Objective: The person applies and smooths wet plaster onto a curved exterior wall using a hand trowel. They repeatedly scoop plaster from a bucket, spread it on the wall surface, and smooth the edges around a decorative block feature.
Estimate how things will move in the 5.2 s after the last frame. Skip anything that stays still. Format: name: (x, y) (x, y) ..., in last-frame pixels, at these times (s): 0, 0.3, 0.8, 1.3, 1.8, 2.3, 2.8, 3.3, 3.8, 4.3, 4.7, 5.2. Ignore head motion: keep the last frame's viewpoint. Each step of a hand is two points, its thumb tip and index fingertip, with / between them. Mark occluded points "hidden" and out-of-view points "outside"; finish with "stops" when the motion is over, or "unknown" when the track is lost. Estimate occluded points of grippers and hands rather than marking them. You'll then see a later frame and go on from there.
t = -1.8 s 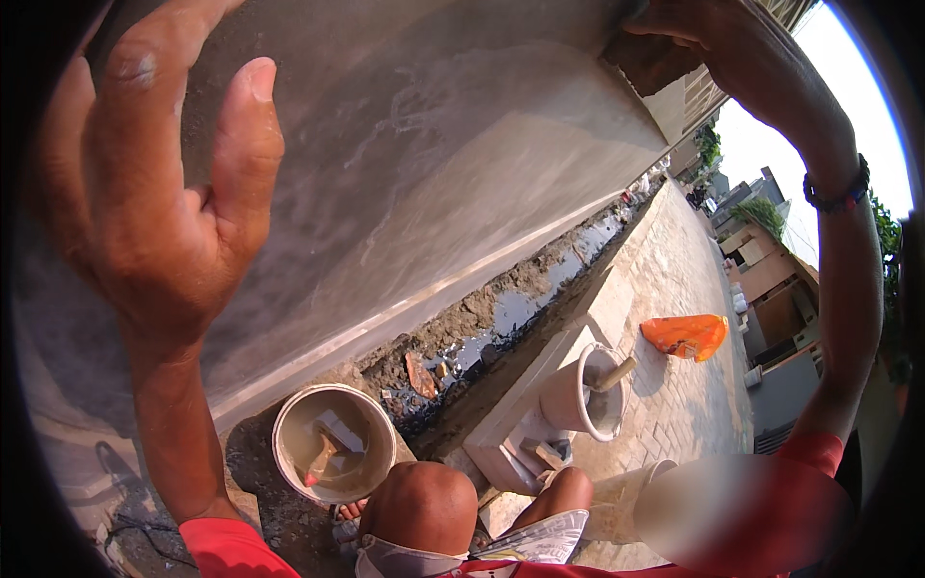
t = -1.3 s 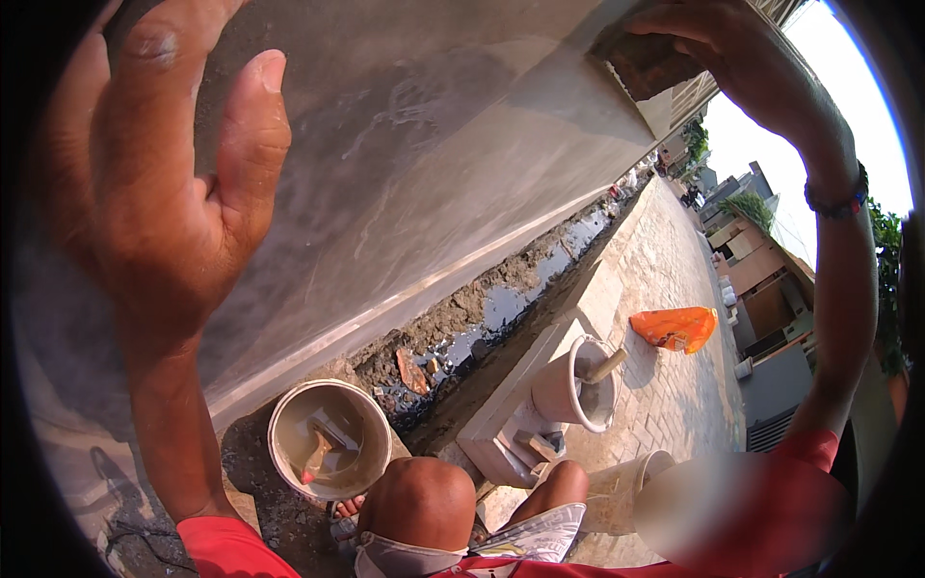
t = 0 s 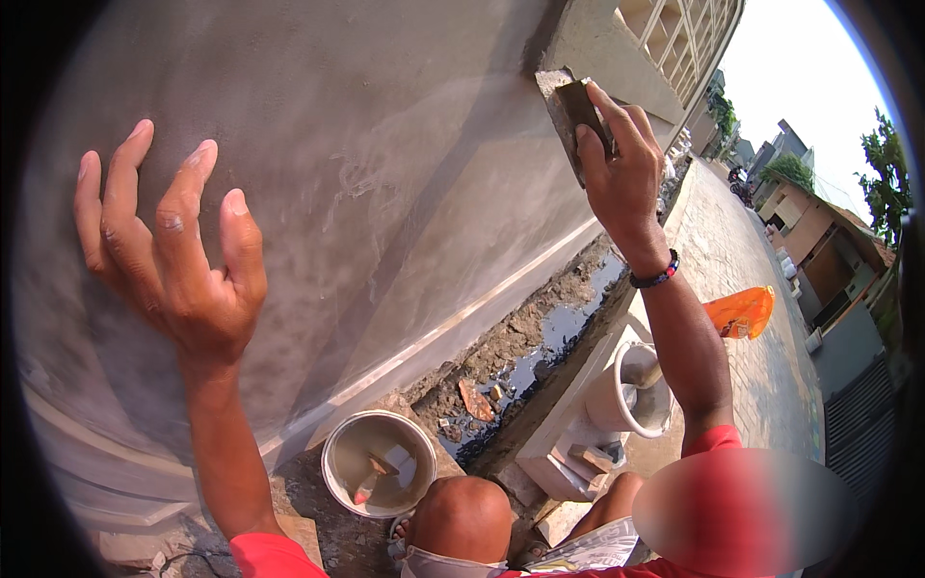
small rectangular plastering trowel: (572, 121) (602, 154) (540, 149) (535, 118) (547, 135) (480, 96) (510, 95) (564, 161) (610, 77) (620, 38) (570, 59) (620, 122)
left hand: (214, 188)/(206, 140) (215, 192)/(206, 149) (205, 195)/(188, 149) (201, 198)/(182, 155) (192, 198)/(169, 156) (195, 199)/(171, 157) (194, 197)/(170, 156) (208, 196)/(190, 150) (223, 183)/(207, 138) (211, 185)/(202, 144) (206, 187)/(200, 141) (215, 189)/(203, 144)
right hand: (590, 128)/(594, 86) (621, 157)/(618, 128) (553, 156)/(560, 134) (529, 127)/(562, 107) (568, 148)/(561, 132) (507, 116)/(497, 105) (532, 113)/(519, 102) (590, 169)/(586, 136) (642, 63)/(608, 63) outside (603, 9)/(561, 21) outside

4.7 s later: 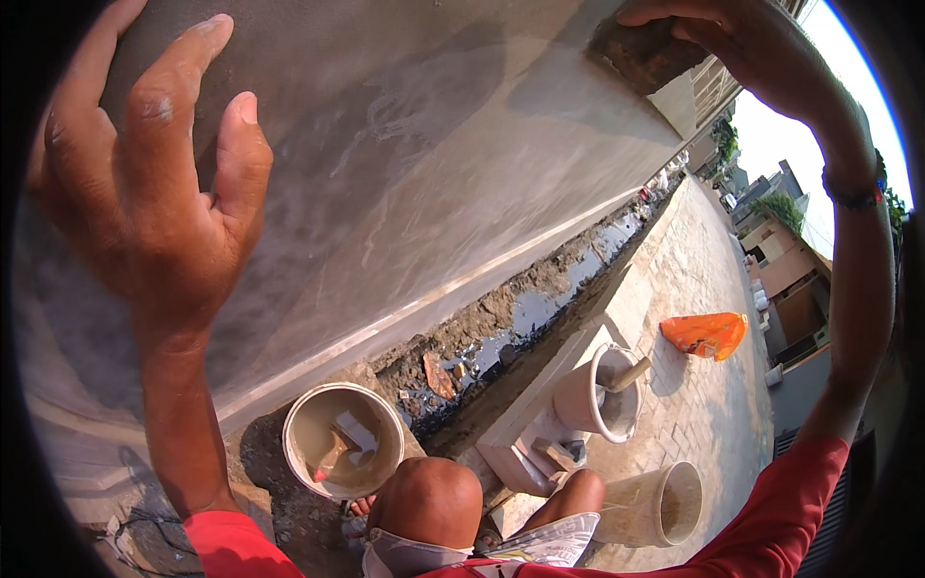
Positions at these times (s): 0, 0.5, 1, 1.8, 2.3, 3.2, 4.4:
small rectangular plastering trowel: (646, 52) (675, 129) (690, 193) (627, 381) (574, 392) (417, 406) (630, 82)
left hand: (196, 94)/(205, 29) (208, 94)/(208, 27) (211, 92)/(209, 28) (186, 79)/(181, 35) (167, 80)/(160, 34) (218, 71)/(224, 9) (231, 100)/(246, 31)

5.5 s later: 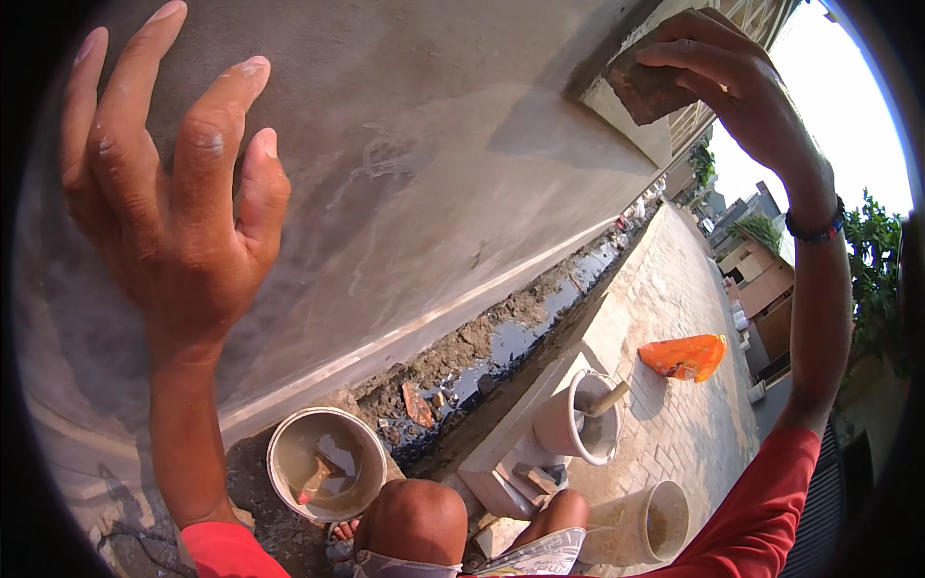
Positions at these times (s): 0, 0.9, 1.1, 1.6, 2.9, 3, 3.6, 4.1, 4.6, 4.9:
small rectangular plastering trowel: (650, 82) (609, 99) (623, 64) (595, 80) (627, 99) (602, 112) (667, 45) (674, 83) (644, 161) (652, 106)
left hand: (229, 125)/(248, 62) (226, 128)/(243, 67) (213, 125)/(229, 62) (224, 127)/(242, 62) (236, 133)/(246, 66) (235, 132)/(245, 66) (235, 134)/(246, 66) (237, 134)/(245, 66) (252, 135)/(260, 74) (239, 128)/(248, 64)
right hand: (678, 76)/(649, 56) (631, 73)/(600, 61) (644, 6)/outside (637, 51)/(609, 45) (640, 115)/(657, 82) (618, 127)/(634, 92) (675, 59)/(696, 29) (672, 90)/(698, 69) (650, 174)/(664, 141) (673, 117)/(655, 91)

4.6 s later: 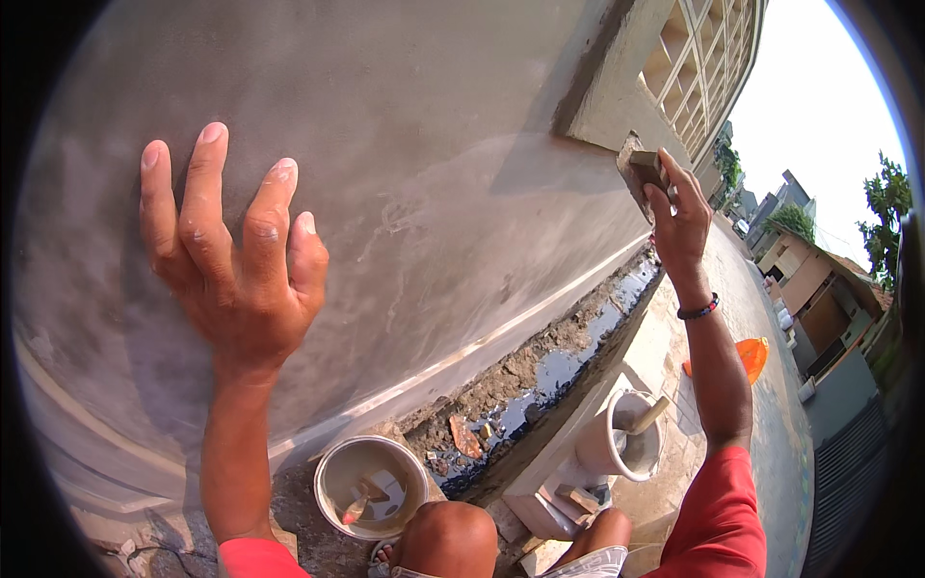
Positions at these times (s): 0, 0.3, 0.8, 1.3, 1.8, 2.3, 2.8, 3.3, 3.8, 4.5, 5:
small rectangular plastering trowel: (642, 176) (628, 124) (678, 19) (666, 28) (593, 178) (589, 192) (612, 157) (548, 194) (546, 176) (552, 171) (519, 179)
left hand: (283, 206)/(281, 161) (272, 201)/(270, 154) (277, 209)/(278, 159) (281, 211)/(282, 165) (277, 208)/(278, 159) (277, 207)/(277, 160) (276, 204)/(276, 154) (256, 210)/(249, 160) (245, 213)/(231, 161) (251, 209)/(224, 161) (245, 212)/(217, 163)
right hand: (649, 188)/(656, 153) (651, 130)/(626, 110) outside (688, 38)/(683, 3) (607, 180)/(620, 134) (604, 196)/(618, 150) (616, 170)/(625, 133) (569, 210)/(557, 182) (544, 188)/(569, 170) (570, 192)/(563, 179) (538, 196)/(529, 182)

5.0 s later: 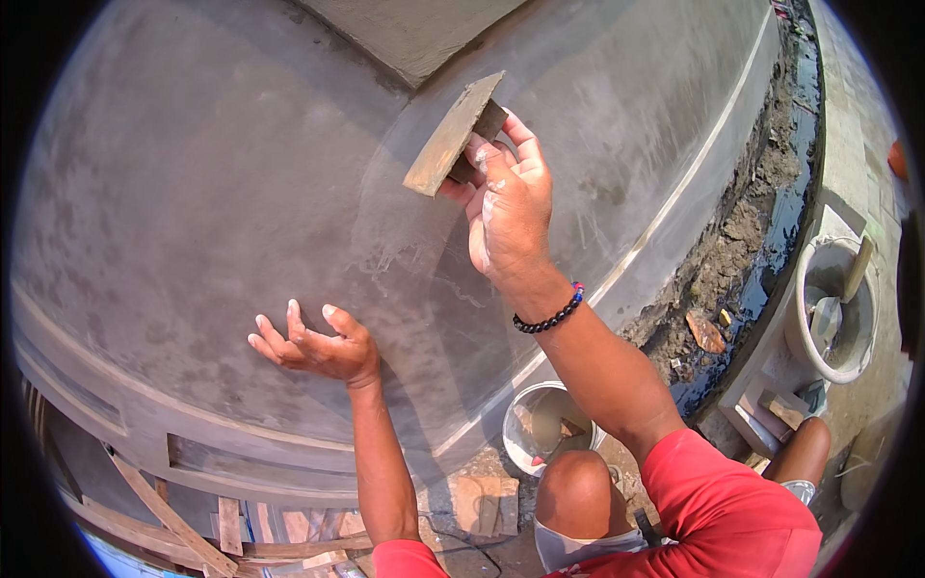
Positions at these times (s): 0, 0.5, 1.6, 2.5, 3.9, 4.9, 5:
small rectangular plastering trowel: (457, 133) (440, 140) (487, 120) (475, 76) (486, 51) (563, 38) (551, 31)
right hand: (471, 138)/(489, 111) (466, 131)/(479, 103) (494, 126)/(507, 88) (495, 78)/(503, 63) (495, 57)/(501, 24) (580, 37)/(575, 28) (577, 29)/(569, 23)

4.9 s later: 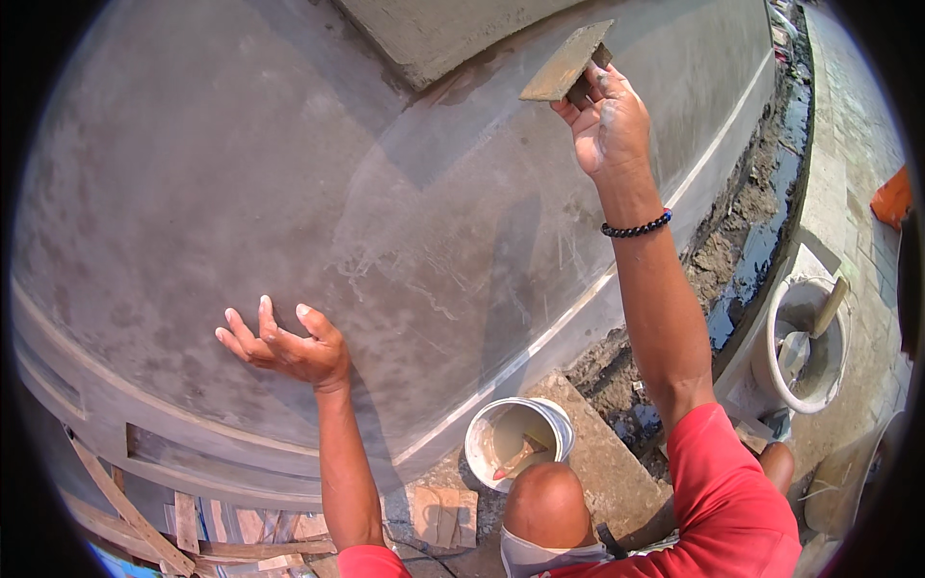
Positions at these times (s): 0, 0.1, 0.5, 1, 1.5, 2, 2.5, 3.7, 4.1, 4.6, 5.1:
small rectangular plastering trowel: (568, 62) (557, 54) (476, 157) (440, 71) (495, 29) (513, 36) (525, 14) outside (541, 16) (433, 71) (416, 75)
left hand: (296, 307)/(264, 297) (296, 308)/(264, 297) (296, 309)/(264, 296) (299, 306)/(267, 293) (299, 304)/(268, 293) (301, 302)/(267, 290) (302, 302)/(271, 290) (318, 298)/(284, 286) (316, 299)/(281, 286) (312, 304)/(278, 291) (309, 307)/(278, 295)
right hand: (587, 64)/(581, 54) (584, 55)/(576, 48) (502, 144)/(491, 122) (480, 70)/(439, 56) (518, 34)/(491, 4) (519, 46)/(511, 3) (532, 25)/outside outside (530, 24)/outside (466, 64)/(480, 27) (447, 86)/(453, 43)

